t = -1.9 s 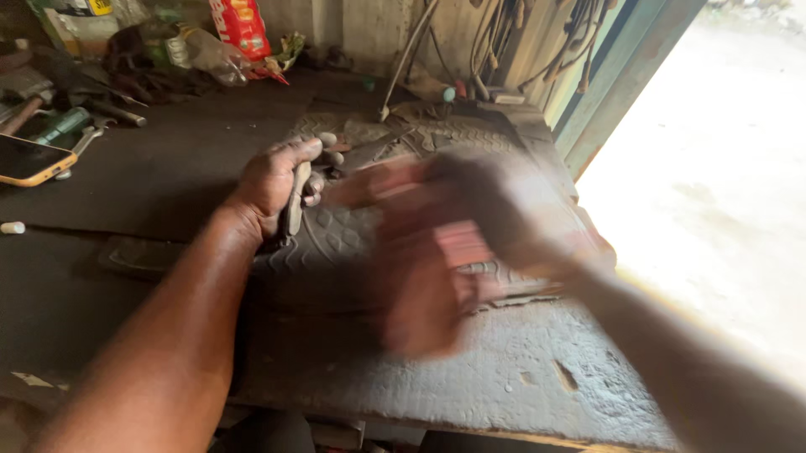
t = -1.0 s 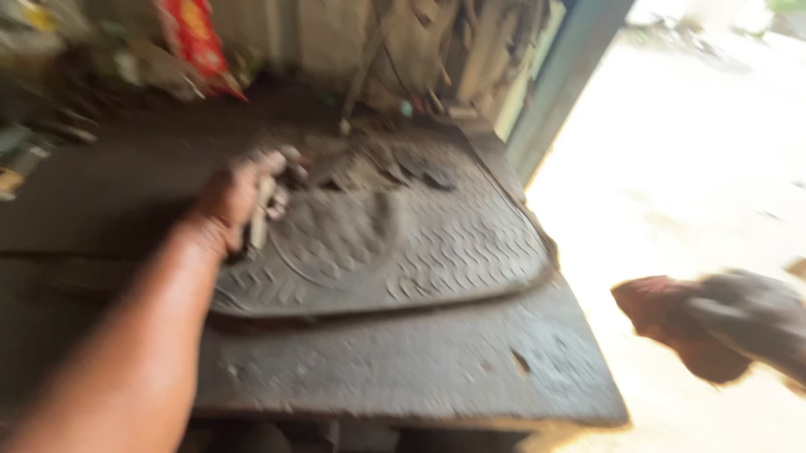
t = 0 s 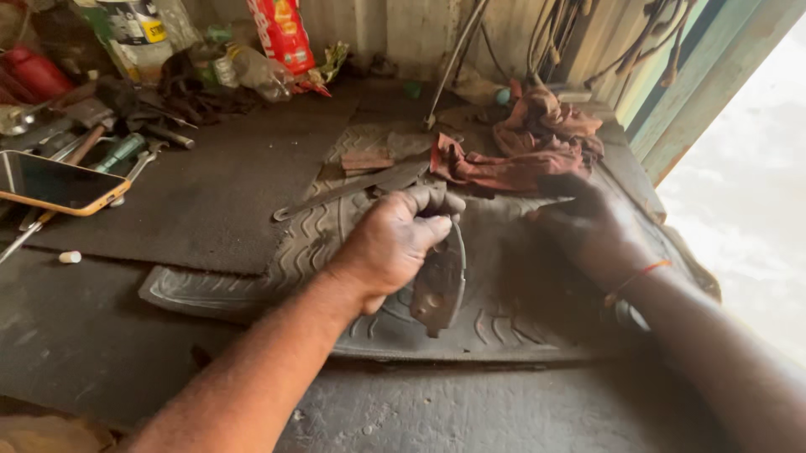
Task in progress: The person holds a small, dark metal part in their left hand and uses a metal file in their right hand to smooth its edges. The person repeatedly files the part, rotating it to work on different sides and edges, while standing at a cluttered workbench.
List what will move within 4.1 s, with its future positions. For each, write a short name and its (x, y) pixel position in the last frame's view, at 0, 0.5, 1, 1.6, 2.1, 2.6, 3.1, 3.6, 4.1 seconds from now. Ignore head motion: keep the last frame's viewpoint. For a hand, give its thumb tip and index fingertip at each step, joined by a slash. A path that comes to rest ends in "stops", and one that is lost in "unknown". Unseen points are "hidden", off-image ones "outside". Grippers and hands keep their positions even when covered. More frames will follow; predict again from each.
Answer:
worn brake pad: (440, 279) (455, 276) (455, 274) (458, 281) (471, 281) (469, 278) (510, 236) (523, 242) (557, 225)
grey grooved brake pad: (456, 187) (456, 187) (456, 187) (456, 187) (456, 187) (456, 187) (456, 187) (448, 219) (440, 252)
left hand: (450, 221)/(461, 210) (437, 244)/(468, 206) (429, 250)/(460, 197) (431, 265)/(467, 232) (445, 246)/(441, 242) (419, 226)/(409, 224) (430, 204)/(399, 202) (451, 184)/(417, 191) (409, 221)/(408, 251)
right hand: (533, 210)/(536, 177) (549, 220)/(533, 180) (550, 220)/(535, 183) (544, 223)/(536, 195) (540, 226)/(534, 197) (467, 319)/(471, 250) (511, 242)/(523, 219) (503, 268)/(507, 227) (536, 231)/(544, 206)

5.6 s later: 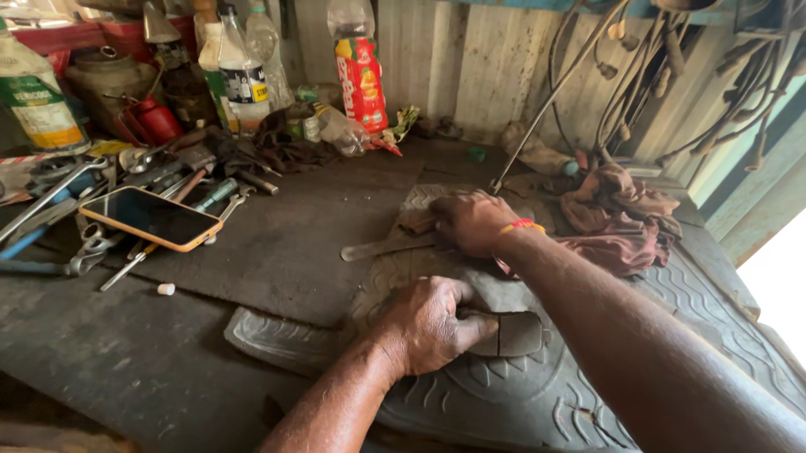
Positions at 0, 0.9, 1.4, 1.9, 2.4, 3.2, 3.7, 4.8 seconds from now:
grey grooved brake pad: (501, 333) (500, 332) (506, 314) (513, 306) (501, 298) (498, 301) (494, 291) (487, 288)
long flat metal file: (422, 240) (486, 215) (602, 360) (620, 373) (604, 377) (585, 383) (580, 377) (558, 369)
left hand: (492, 325)/(474, 318) (486, 317)/(477, 307) (494, 349)/(498, 292) (509, 330)/(492, 284) (498, 315)/(487, 278) (492, 309)/(490, 283) (484, 300)/(480, 276) (482, 296)/(478, 273)
right hand: (439, 226)/(434, 203) (482, 218)/(485, 189) (570, 341)/(565, 277) (571, 354)/(551, 287) (566, 366)/(538, 294) (546, 370)/(525, 305) (541, 371)/(522, 310) (527, 362)/(518, 297)

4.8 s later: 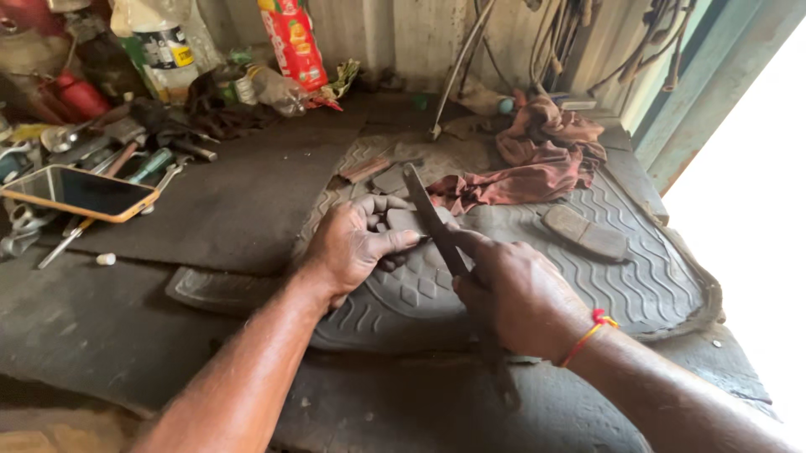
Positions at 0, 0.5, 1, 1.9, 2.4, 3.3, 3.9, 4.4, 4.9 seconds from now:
grey grooved brake pad: (414, 223) (420, 215) (426, 229) (420, 219) (416, 217) (434, 236) (429, 234) stops
long flat metal file: (460, 273) (521, 220) (495, 225) (466, 267) (466, 273) (474, 157) (603, 266) (612, 274) (603, 287)
left hand: (416, 234)/(414, 215) (416, 239)/(408, 204) (419, 247)/(416, 210) (417, 234)/(416, 211) (412, 229)/(409, 210) (417, 252)/(418, 221) (431, 256)/(421, 245) (435, 253)/(414, 248) (434, 251)/(414, 250)
right hand: (454, 283)/(446, 229) (516, 234)/(523, 168) (497, 248)/(501, 182) (465, 283)/(453, 227) (464, 286)/(452, 232) (488, 240)/(496, 207) (479, 257)/(474, 247) (494, 229)/(486, 210) (482, 231)/(473, 214)

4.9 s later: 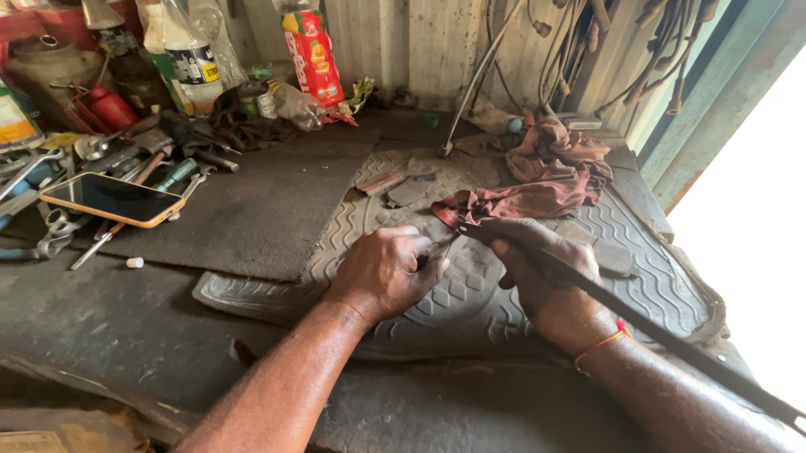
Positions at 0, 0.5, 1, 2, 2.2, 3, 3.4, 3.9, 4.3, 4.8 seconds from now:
long flat metal file: (611, 303) (572, 348) (559, 369) (614, 343) (618, 358) (623, 349) (613, 333) (596, 366) (606, 349) (603, 364)
right hand: (493, 245)/(484, 227) (483, 272)/(475, 258) (457, 298)/(453, 281) (469, 277)/(469, 256) (470, 284)/(466, 261) (472, 281)/(466, 257) (473, 275)/(470, 249) (463, 289)/(458, 264) (472, 287)/(464, 263) (466, 289)/(464, 263)

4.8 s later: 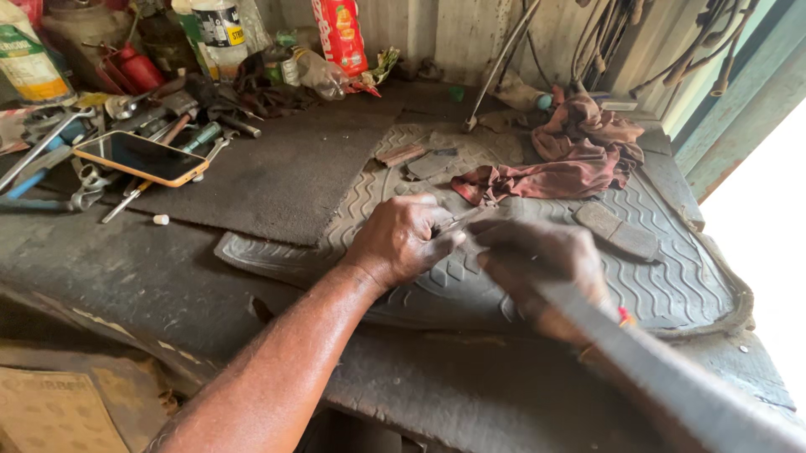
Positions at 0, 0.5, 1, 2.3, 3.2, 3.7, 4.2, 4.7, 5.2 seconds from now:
long flat metal file: (620, 342) (624, 337) (634, 348) (694, 301) (641, 310) (610, 347) (606, 350) (591, 348) (589, 350)
right hand: (484, 262)/(483, 236) (480, 262)/(477, 234) (486, 260)/(482, 235) (526, 226)/(526, 207) (510, 244)/(510, 224) (497, 259)/(498, 239) (491, 257)/(492, 246) (488, 264)/(493, 248) (479, 268)/(483, 247)

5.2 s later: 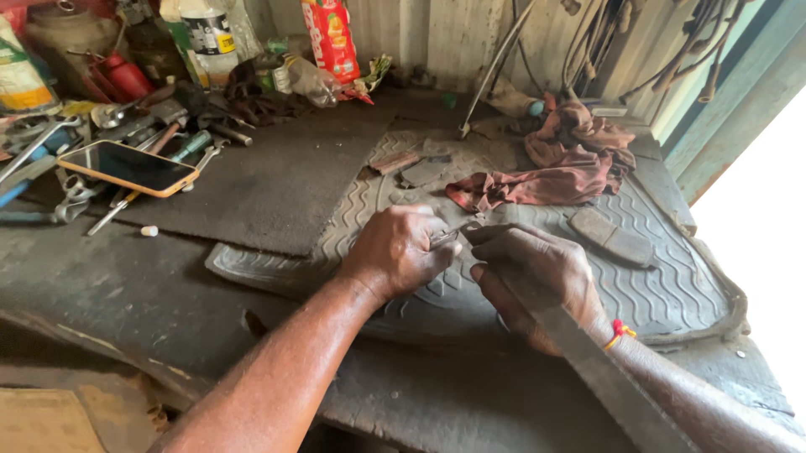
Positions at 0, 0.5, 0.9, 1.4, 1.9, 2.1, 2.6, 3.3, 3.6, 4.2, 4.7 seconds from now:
grey grooved brake pad: (453, 234) (457, 231) (453, 228) (458, 234) (462, 232) (464, 232) (464, 235) (463, 233) (465, 233) stops
long flat metal file: (587, 355) (581, 354) (615, 341) (631, 212) (612, 341) (609, 346) (568, 357) (586, 362) (590, 364) (656, 212) (679, 210)
right hand: (476, 273)/(480, 253) (464, 284)/(468, 261) (483, 265)/(489, 241) (510, 264)/(507, 254) (478, 277)/(473, 255) (479, 283)/(469, 263) (476, 288)/(463, 265) (490, 281)/(475, 259) (491, 279)/(476, 260) (531, 223)/(527, 221) (542, 214)/(539, 209)

